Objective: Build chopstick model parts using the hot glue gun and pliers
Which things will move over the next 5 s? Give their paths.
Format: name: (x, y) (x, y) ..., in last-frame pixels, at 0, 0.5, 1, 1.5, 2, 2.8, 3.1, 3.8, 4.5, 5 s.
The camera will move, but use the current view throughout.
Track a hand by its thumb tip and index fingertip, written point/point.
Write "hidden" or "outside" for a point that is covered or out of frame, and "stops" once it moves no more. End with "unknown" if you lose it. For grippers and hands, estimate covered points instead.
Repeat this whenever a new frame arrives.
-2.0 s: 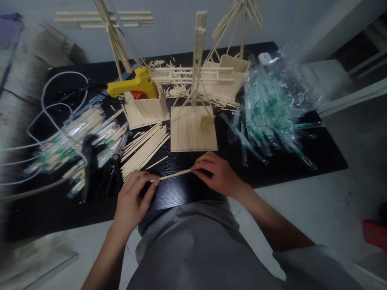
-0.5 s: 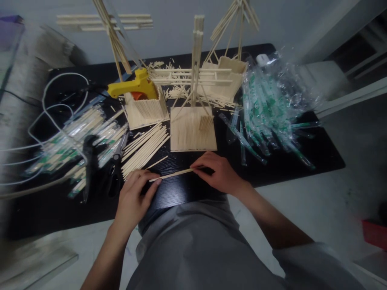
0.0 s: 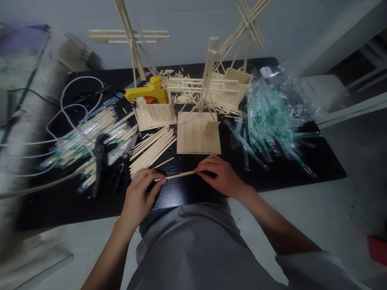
yellow hot glue gun: (149, 91) (149, 91) (149, 91) (149, 91) (149, 91) (149, 91) (149, 91) (149, 91) (141, 131) (133, 167)
left hand: (163, 180)/(164, 179) (163, 180)/(164, 179) (159, 179)/(162, 177) (162, 180)/(164, 176) (163, 180)/(164, 176) (158, 178)/(157, 178) (126, 160)/(126, 158) (141, 98)/(133, 89) unknown
right hand: (198, 171)/(194, 174) (198, 171)/(195, 173) (199, 170)/(194, 168) (198, 171)/(194, 171) (198, 172)/(195, 172) (196, 172)/(196, 173) (196, 174)/(194, 171) (199, 173)/(195, 174) (199, 173)/(196, 175) (203, 172)/(202, 172)

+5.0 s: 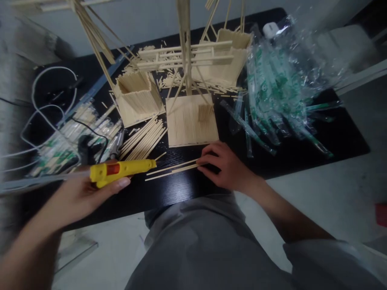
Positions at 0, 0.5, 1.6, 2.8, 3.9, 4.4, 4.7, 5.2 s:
yellow hot glue gun: (118, 170) (136, 177) (140, 176) hidden (173, 167) (151, 165) (139, 133) (114, 68)
chopstick with short piece attached: (175, 172) (177, 171) (179, 169) (193, 167) (202, 165) (186, 168) (178, 170) (175, 171)
plain wooden chopstick: (175, 167) (178, 162) (179, 162) (186, 161) (194, 159) (190, 160) (182, 160) (180, 161)
left hand: (130, 181)/(123, 176) (141, 185)/(138, 185) (143, 184)/(139, 185) unknown
right hand: (200, 165)/(199, 165) (206, 163)/(204, 164) (210, 162)/(208, 164) (209, 163)/(207, 165) (209, 163)/(207, 165) (209, 163)/(208, 165) (209, 162)/(208, 163) (210, 158)/(206, 158)

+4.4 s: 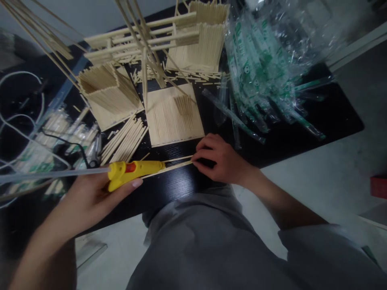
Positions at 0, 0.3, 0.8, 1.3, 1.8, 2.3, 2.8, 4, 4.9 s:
yellow hot glue gun: (132, 170) (111, 137) (67, 66) (70, 78) stops
chopstick with short piece attached: (170, 168) (160, 172) (157, 173) (157, 173) (157, 173) (159, 173) (164, 171) (166, 170) (168, 170)
plain wooden chopstick: (174, 160) (165, 160) (164, 161) (165, 161) (165, 160) (160, 170) (165, 170) (167, 168) (169, 168)
right hand: (195, 160)/(194, 162) (195, 159)/(193, 160) (195, 155)/(190, 156) (196, 154)/(190, 152) (196, 150)/(189, 153) (194, 160)/(190, 160) (196, 162)/(190, 160) (191, 162)/(187, 165) (190, 163)/(185, 166)

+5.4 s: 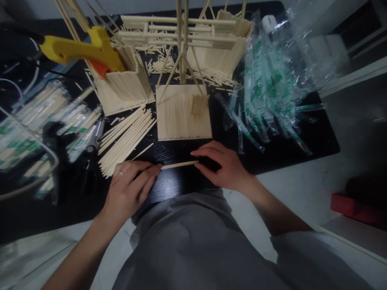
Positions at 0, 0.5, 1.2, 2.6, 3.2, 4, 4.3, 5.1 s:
chopstick with short piece attached: (171, 167) (170, 166) (167, 166) (164, 138) (160, 145) (173, 148) (177, 148) (180, 146)
plain wooden chopstick: (171, 165) (170, 164) (167, 164) (164, 138) (160, 145) (169, 147) (173, 147) (174, 145)
left hand: (152, 175)/(161, 167) (154, 173)/(157, 166) (151, 172)/(153, 169) (158, 162)/(156, 152) (161, 162)/(162, 157) (164, 163)/(167, 159) stops
right hand: (198, 162)/(192, 157) (208, 151)/(205, 153) (206, 147)/(205, 157) (153, 161)/(161, 156) (150, 165)/(160, 158) (157, 163)/(161, 163) (159, 162)/(162, 163) (161, 161)/(163, 161)

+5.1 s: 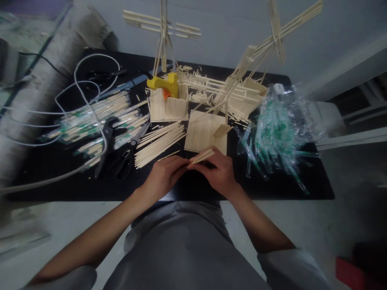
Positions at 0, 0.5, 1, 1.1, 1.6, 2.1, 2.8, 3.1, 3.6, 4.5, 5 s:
chopstick with short piece attached: (203, 157) (202, 156) (177, 141) (177, 141) (176, 141) (178, 141) (178, 142) (178, 143) (186, 149) (183, 149) (188, 145)
plain wooden chopstick: (201, 155) (201, 154) (178, 141) (178, 140) (178, 141) (180, 141) (179, 141) (180, 142) (188, 149) (185, 148) (189, 145)
left hand: (189, 167)/(192, 164) (188, 167)/(192, 164) (187, 169)/(188, 166) (186, 168)/(188, 165) (182, 165)/(186, 162) (185, 167)/(187, 164) (184, 167)/(188, 164) (185, 167)/(188, 165) (190, 173)/(192, 173) stops
right hand: (190, 164)/(191, 164) (189, 165)/(191, 162) (209, 157)/(206, 155) (213, 155)/(210, 155) (218, 153)/(218, 150) (213, 158)/(216, 157) (211, 158)/(213, 154) (213, 156)/(211, 158) (190, 163)/(186, 156) (238, 139)/(232, 149) (194, 162)/(197, 157)

